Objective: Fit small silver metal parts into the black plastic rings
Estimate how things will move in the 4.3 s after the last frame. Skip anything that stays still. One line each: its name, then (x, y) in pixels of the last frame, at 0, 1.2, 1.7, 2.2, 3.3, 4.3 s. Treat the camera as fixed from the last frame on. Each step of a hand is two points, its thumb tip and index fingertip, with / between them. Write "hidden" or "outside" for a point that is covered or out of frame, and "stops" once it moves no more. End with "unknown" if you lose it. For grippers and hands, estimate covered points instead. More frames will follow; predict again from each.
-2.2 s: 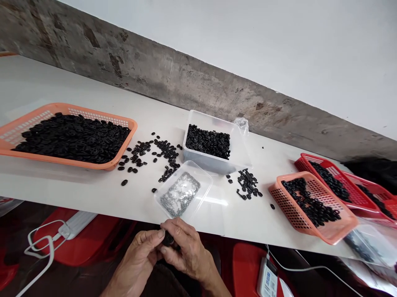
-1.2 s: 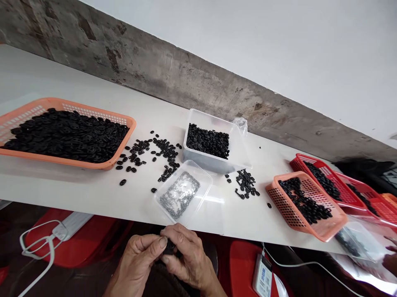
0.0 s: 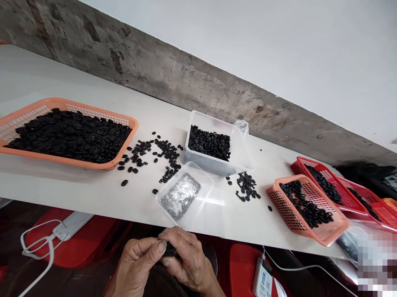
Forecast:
black plastic ring: hidden hidden hidden (158, 171) (181, 209) (182, 221)
small silver metal part: hidden hidden hidden hidden (184, 206) (189, 216)
left hand: (169, 243)/(171, 250) (104, 147)/(109, 142) (156, 163)/(156, 158) (158, 168)/(160, 170) (179, 211)/(183, 207) (181, 219)/(181, 219)
right hand: (166, 267)/(156, 243) (174, 222)/(170, 211) (185, 194)/(181, 195) (188, 195)/(182, 197) (189, 210)/(184, 214) (192, 214)/(189, 216)

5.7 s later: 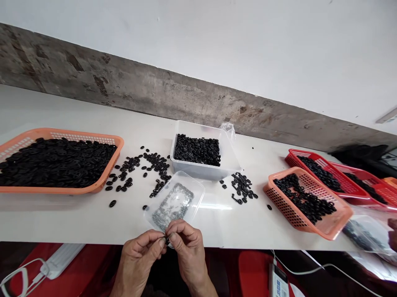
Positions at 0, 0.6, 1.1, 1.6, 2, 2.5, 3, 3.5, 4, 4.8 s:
black plastic ring: (167, 240) (166, 238) (164, 229) (165, 222) (174, 221) (169, 224) (165, 222) (170, 220) (167, 229) (162, 232)
black oval plastic cap: (112, 203) (112, 203) (112, 203) (112, 203) (113, 201) (134, 208) (160, 237) (161, 231) (157, 235) (155, 235)
left hand: (164, 238)/(167, 240) (164, 234)/(167, 236) (159, 229)/(163, 232) (157, 222)/(162, 221) (117, 198)/(117, 198) (135, 206)/(138, 203) (159, 241)/(160, 220) (162, 227)/(164, 224) (159, 237)/(159, 225) (155, 237)/(156, 227)
right hand: (171, 232)/(168, 237) (174, 235)/(170, 223) (163, 233)/(163, 237) (167, 221)/(167, 223) (176, 219)/(176, 223) (170, 218)/(171, 222) (166, 221)/(168, 220) (172, 220)/(173, 218) (168, 230)/(167, 227) (164, 231)/(162, 231)

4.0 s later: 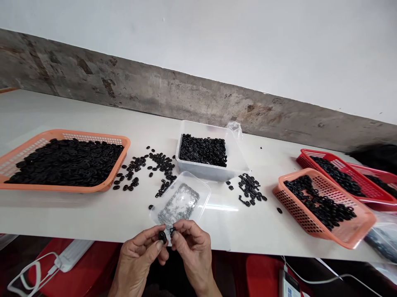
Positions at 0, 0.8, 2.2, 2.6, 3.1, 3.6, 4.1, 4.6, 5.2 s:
black plastic ring: (172, 231) (168, 234) (165, 241) hidden hidden hidden hidden hidden hidden
black oval plastic cap: (163, 237) (160, 236) (161, 241) (160, 241) (163, 246) (159, 250) (153, 253) (148, 259) (147, 253)
left hand: (164, 239)/(164, 226) (161, 239)/(161, 228) (167, 237)/(171, 240) (160, 234)/(162, 237) (164, 239)/(165, 243) (161, 245)/(162, 263) (154, 250)/(156, 261) (151, 254)/(153, 266) (150, 252)/(156, 257)
right hand: (174, 232)/(173, 229) (169, 233)/(167, 232) (166, 238)/(159, 240) (156, 258)/(161, 227) (160, 250)/(156, 232) (155, 258)/(152, 240) (150, 262)/(148, 242) (147, 270)/(145, 249) (158, 239)/(159, 254)

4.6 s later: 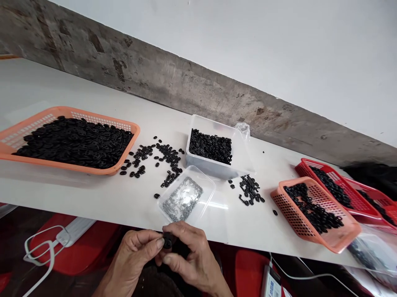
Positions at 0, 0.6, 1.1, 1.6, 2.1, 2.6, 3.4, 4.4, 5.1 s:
black oval plastic cap: (167, 243) (165, 239) (164, 240) (164, 241) (165, 239) (165, 239) (161, 241) (161, 243) (161, 259)
left hand: (165, 240)/(166, 250) (163, 238)/(168, 243) (161, 238)/(165, 245) (162, 238)/(168, 239) (164, 235)/(171, 235) (164, 236)/(167, 233) (161, 236)/(165, 240) (160, 247)/(161, 230) (154, 261)/(160, 249)
right hand: (164, 254)/(160, 235) (171, 226)/(172, 240) (167, 231)/(169, 244) (167, 230)/(169, 244) (168, 229)/(166, 238) (156, 255)/(157, 223) (156, 249)/(153, 227) (168, 251)/(165, 235) (164, 251)/(165, 260)

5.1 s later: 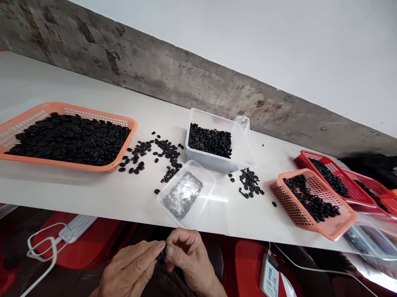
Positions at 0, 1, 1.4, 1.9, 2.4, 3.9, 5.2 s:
black oval plastic cap: (163, 253) (160, 251) (155, 247) (155, 251) (158, 258) stops
left hand: (157, 255)/(162, 244) (164, 258)/(162, 239) (158, 255)/(158, 237) (156, 256)/(160, 239) (157, 263)/(166, 248) (158, 265)/(160, 246) (155, 264)/(159, 244)
right hand: (166, 245)/(167, 254) (167, 246)/(166, 246) (167, 247)/(166, 238) (175, 254)/(168, 257) (181, 265)/(168, 267) (164, 256)/(166, 254) (164, 265)/(166, 253)

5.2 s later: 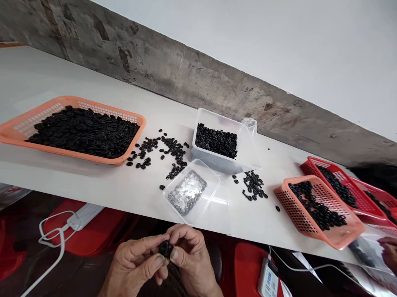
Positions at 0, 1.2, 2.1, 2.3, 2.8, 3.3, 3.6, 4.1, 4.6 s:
left hand: (162, 255)/(166, 237) (166, 241)/(169, 249) (167, 243)/(170, 263) (167, 244)/(171, 264) (167, 247)/(174, 259) (167, 246)/(171, 262) (166, 242)/(171, 254) (164, 237)/(166, 252) (164, 248)/(168, 256)
right hand: (172, 255)/(173, 245) (168, 251)/(169, 238) (170, 255)/(169, 240) (169, 255)/(168, 241) (170, 255)/(169, 243) (168, 251)/(167, 242) (167, 247)/(166, 238) (160, 256)/(161, 233) (168, 263)/(164, 241)

